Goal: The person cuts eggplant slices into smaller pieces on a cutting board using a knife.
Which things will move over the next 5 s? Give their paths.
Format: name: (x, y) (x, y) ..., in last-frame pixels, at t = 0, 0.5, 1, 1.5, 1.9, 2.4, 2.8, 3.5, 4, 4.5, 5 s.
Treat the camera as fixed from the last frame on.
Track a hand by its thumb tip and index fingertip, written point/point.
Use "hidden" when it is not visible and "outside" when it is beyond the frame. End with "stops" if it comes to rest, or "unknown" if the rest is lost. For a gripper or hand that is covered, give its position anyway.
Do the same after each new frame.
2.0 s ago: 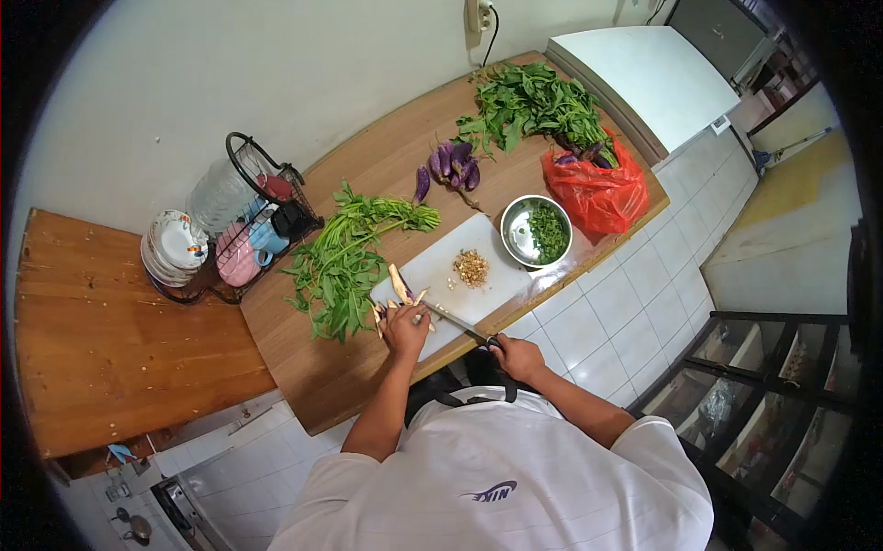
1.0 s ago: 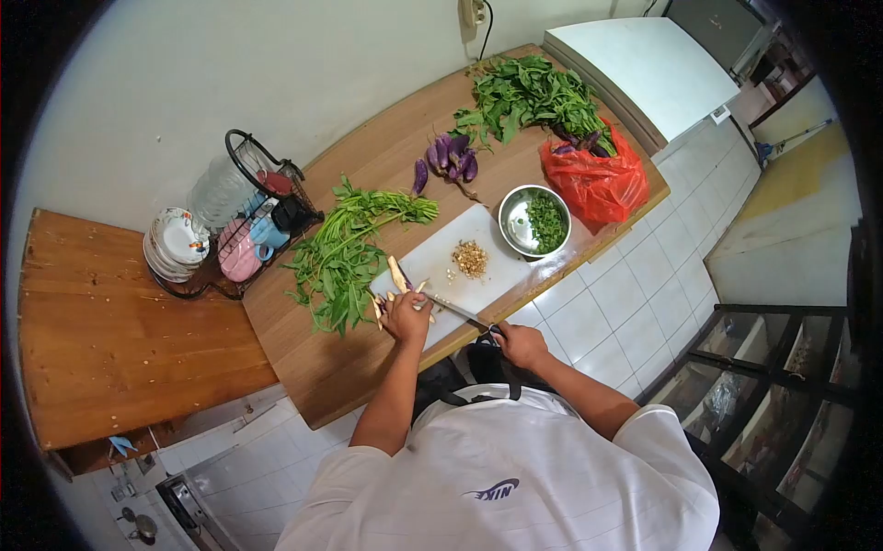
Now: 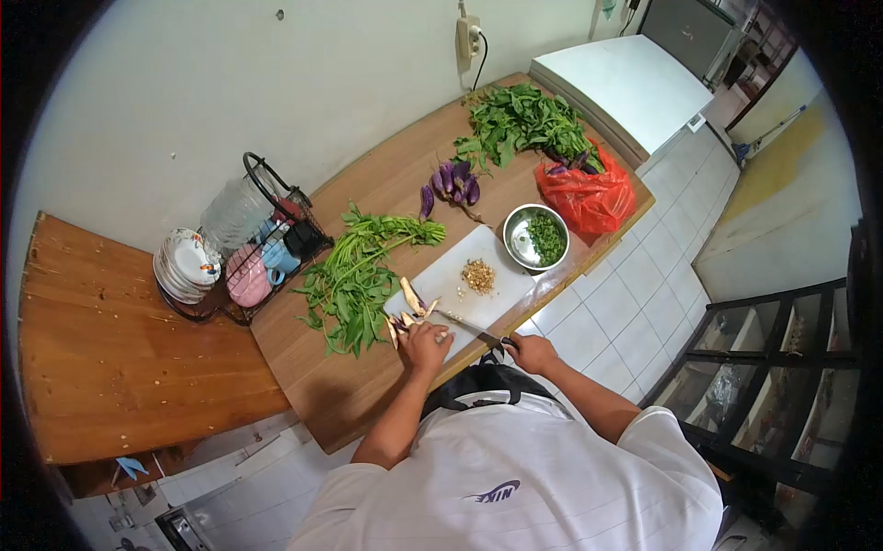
kitchen knife with black handle: (476, 329) (476, 340) (473, 339) (479, 340) (476, 343) (474, 341) (471, 335) (473, 348) (473, 332) (470, 339) (493, 308)
left hand: (451, 335)/(447, 330) (455, 329)/(450, 326) (454, 333)/(448, 325) (451, 328)/(447, 327) (450, 327)/(447, 325) (449, 327)/(447, 327) (448, 328)/(444, 326) (444, 329)/(441, 327) (446, 327)/(445, 326) (435, 294)/(433, 294) (427, 310)/(422, 308)
right hand: (505, 348)/(512, 342) (499, 357)/(507, 356) (501, 363)/(508, 363) (503, 366)/(511, 367) (500, 368)/(508, 367) (498, 367)/(505, 364) (493, 357)/(502, 357) (489, 372)/(497, 369) (490, 354)/(498, 356) (494, 365)/(502, 366) (510, 334)/(517, 328)

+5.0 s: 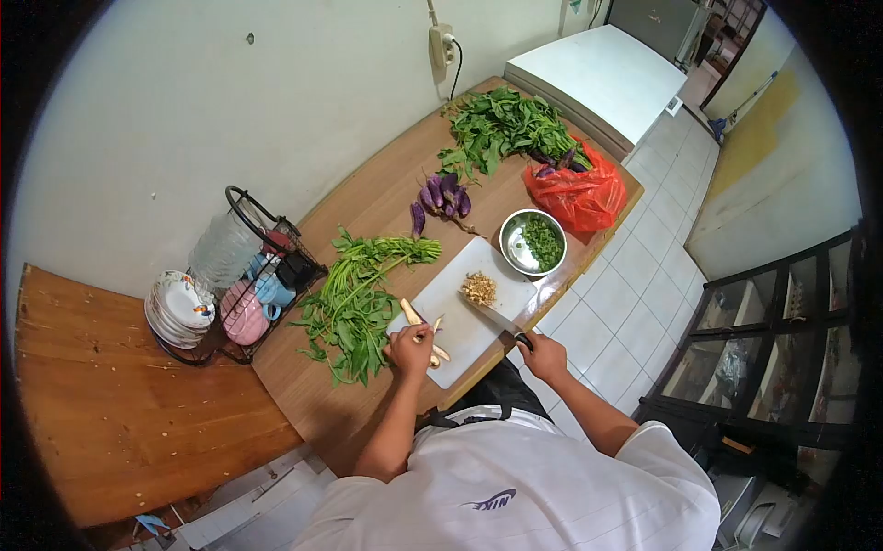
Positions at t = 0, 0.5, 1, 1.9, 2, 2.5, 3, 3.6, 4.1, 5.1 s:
kitchen knife with black handle: (498, 320) (515, 327) (515, 325) (488, 327) (488, 330) (488, 340) (482, 335) (481, 341) (481, 342) (475, 335)
thin purple eggplant strip: (436, 325) hidden hidden (453, 315) (454, 316) (454, 317) (452, 319) (450, 320) (450, 321) (443, 326)
left hand: (432, 330)/(426, 329) (490, 295)/(467, 281) (482, 294)/(470, 279) (455, 318)/(452, 316) (457, 319)/(455, 318) (457, 321)/(457, 317) (456, 321)/(455, 319) (455, 321)/(452, 319) (454, 323)/(450, 320) (450, 328)/(447, 326)
right hand: (519, 344)/(525, 337) (531, 356)/(539, 350) (530, 357)/(539, 350) (507, 357)/(513, 356) (506, 358)/(511, 360) (508, 365)/(513, 365) (505, 359)/(512, 358) stops

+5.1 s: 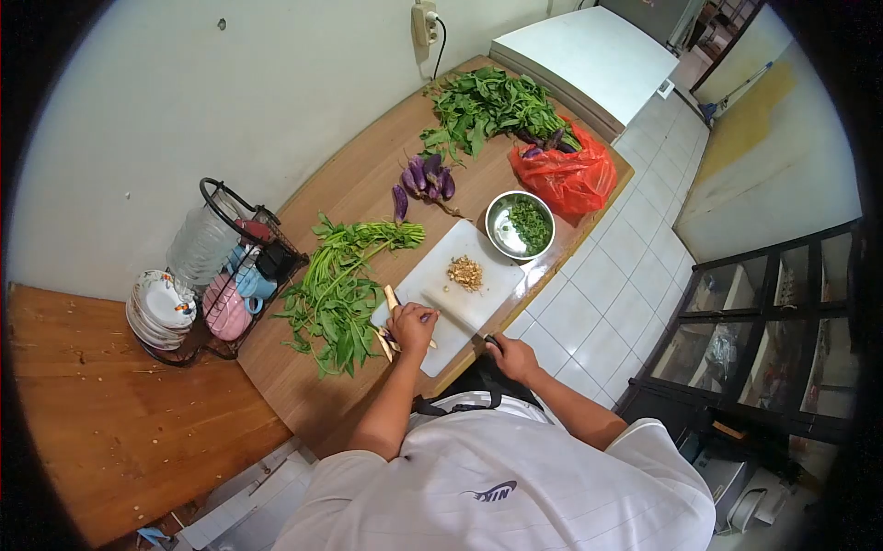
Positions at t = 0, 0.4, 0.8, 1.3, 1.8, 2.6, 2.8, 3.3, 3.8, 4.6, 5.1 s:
kitchen knife with black handle: (462, 322) (463, 317) (460, 322) (458, 327) (461, 320) (462, 340) (461, 321) (462, 340) (462, 342) (461, 338) (459, 325)
left hand: (436, 315)/(433, 314) (436, 315)/(431, 314) (434, 319)/(431, 316) (431, 320)/(428, 318) (432, 320)/(429, 319) (428, 320)/(425, 320) (429, 320)/(427, 320) (427, 322)/(423, 316) (426, 320)/(423, 318) (419, 321)/(417, 316) (419, 319)/(417, 317)
right hand: (489, 344)/(494, 341) (485, 341)/(492, 338) (482, 347)/(489, 344) (482, 351)/(489, 348) (482, 346)/(490, 344) (484, 359)/(490, 353) (483, 347)/(490, 342) (486, 363)/(493, 359) (483, 363)/(491, 359) (489, 359)/(494, 354) (485, 347)/(493, 344)

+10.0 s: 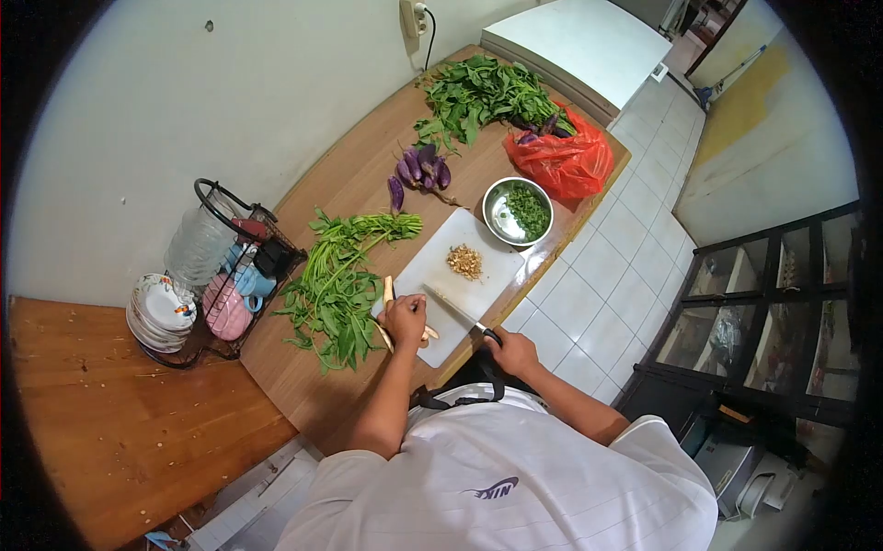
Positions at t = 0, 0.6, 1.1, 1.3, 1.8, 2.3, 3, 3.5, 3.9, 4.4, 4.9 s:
kitchen knife with black handle: (464, 314) (446, 318) (477, 295) (482, 299) (501, 299) (503, 291) (513, 271) (487, 298) (479, 298) (466, 294) (459, 310)
thin purple eggplant strip: (419, 302) (411, 312) (415, 309) (416, 309) (417, 309) (419, 309) (427, 299) (432, 292) (429, 286) (424, 287) (425, 294)
left hand: (423, 300)/(422, 299) (394, 301)/(391, 298) (408, 305)/(404, 302) (460, 283)/(434, 275) (461, 257)/(450, 250) (421, 311)/(415, 310) (464, 296)/(452, 278) (436, 299)/(430, 295) (434, 288)/(428, 283) (430, 293)/(419, 285) (427, 296)/(417, 290)
right hand: (487, 339)/(493, 334) (470, 339)/(477, 338) (500, 325)/(507, 316) (503, 330)/(512, 321) (521, 333)/(531, 328) (519, 327)/(528, 323) (534, 308)/(540, 303) (516, 315)/(520, 312) (506, 317)/(513, 319) (493, 313)/(499, 312) (482, 328)/(484, 322)

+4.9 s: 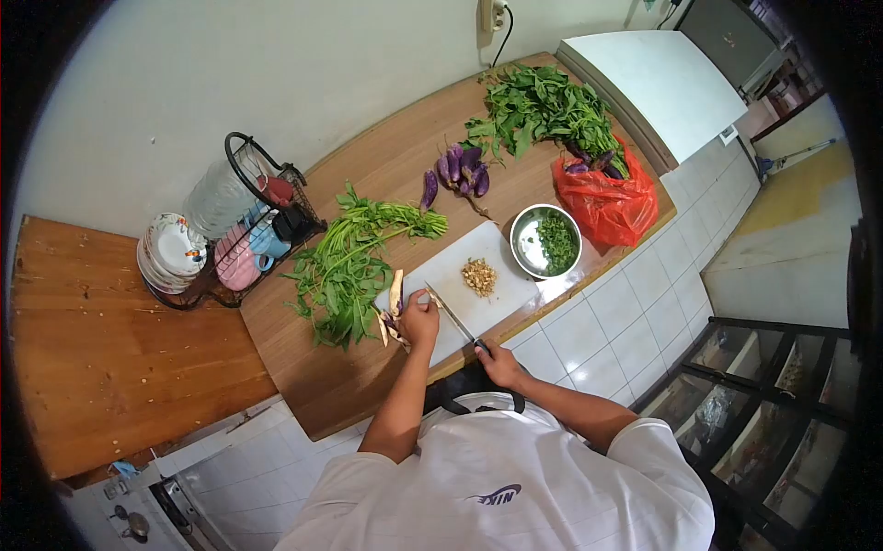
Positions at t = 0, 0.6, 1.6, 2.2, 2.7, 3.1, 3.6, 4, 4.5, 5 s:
kitchen knife with black handle: (459, 324) (456, 324) (463, 329) (463, 331) (451, 330) (449, 331) (456, 333) (469, 325) (477, 323) (473, 332)
right hand: (476, 349)/(481, 342) (472, 351)/(478, 343) (483, 357)/(490, 354) (483, 360)/(487, 359) (465, 358)/(475, 359) (461, 362)/(471, 359) (467, 362)/(476, 354) (478, 358)/(477, 366) (486, 359)/(485, 369) (482, 364)/(488, 371)

